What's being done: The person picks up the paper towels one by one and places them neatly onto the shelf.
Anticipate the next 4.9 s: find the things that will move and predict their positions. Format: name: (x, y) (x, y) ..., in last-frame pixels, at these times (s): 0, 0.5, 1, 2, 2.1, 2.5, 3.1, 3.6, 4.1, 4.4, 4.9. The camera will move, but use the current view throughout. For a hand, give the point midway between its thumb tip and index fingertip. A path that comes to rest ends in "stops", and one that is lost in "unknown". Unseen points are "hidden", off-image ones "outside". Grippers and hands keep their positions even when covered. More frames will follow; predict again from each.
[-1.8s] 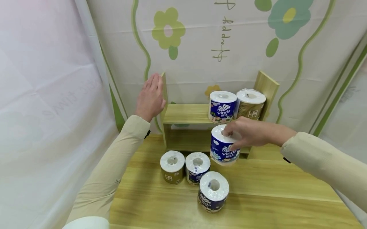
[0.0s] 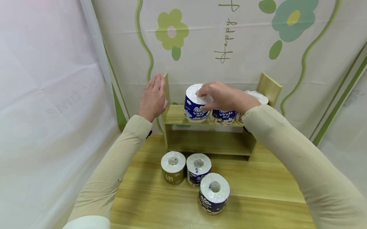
right hand: (200, 105) (197, 105) (199, 110) (199, 110) (198, 110) (199, 109) (198, 103) (200, 101) (208, 113) (214, 126) (217, 150)

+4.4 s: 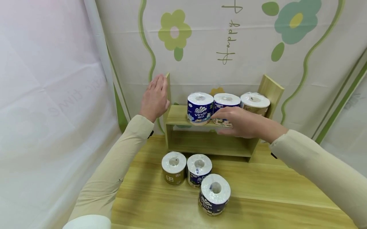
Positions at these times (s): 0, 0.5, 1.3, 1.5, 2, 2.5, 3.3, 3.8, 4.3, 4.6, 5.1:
blue Vinda paper roll: (214, 195) (214, 195) (214, 195) (214, 195) (214, 194) (214, 194) (216, 196) (221, 194) (229, 185) (232, 176) (237, 160)
right hand: (216, 127) (219, 151) (218, 182) (219, 188) (218, 198) (219, 202) (221, 200) (228, 197) (235, 189) (239, 181) (244, 166)

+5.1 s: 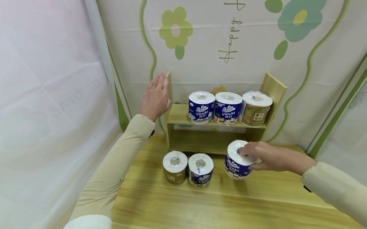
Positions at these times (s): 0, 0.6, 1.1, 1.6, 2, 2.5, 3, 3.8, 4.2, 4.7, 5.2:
blue Vinda paper roll: (239, 160) (240, 150) (241, 146) stops
right hand: (246, 166) (247, 155) (247, 150) (248, 147) (248, 147) (248, 145) (248, 143) (246, 142) (242, 141) (243, 141) (245, 141)

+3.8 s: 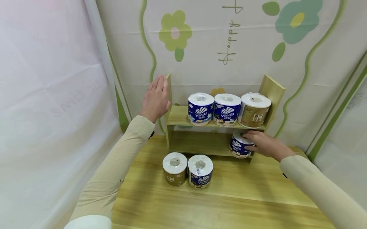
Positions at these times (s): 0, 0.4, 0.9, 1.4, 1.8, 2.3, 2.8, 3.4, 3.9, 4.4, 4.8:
right hand: (245, 143) (242, 142) (243, 142) (245, 142) (247, 142) (247, 142) (245, 143) (228, 156) (211, 165) (202, 173) (201, 175)

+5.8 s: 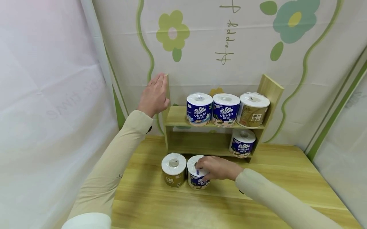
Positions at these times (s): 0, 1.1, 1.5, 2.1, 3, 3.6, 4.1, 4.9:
blue Vinda paper roll: (199, 172) (211, 180) (218, 176) (222, 164) (221, 146) (219, 144) stops
right hand: (201, 179) (217, 182) (222, 180) (227, 169) (225, 151) (221, 148) (222, 147) (221, 144)

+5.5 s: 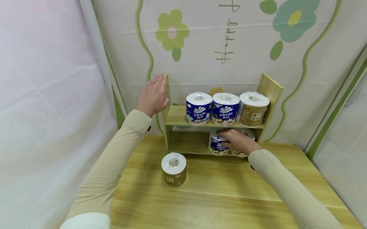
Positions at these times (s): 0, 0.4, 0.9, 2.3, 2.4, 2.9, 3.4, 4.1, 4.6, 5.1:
right hand: (220, 141) (219, 139) (222, 143) (252, 93) (257, 88) (267, 82) unknown

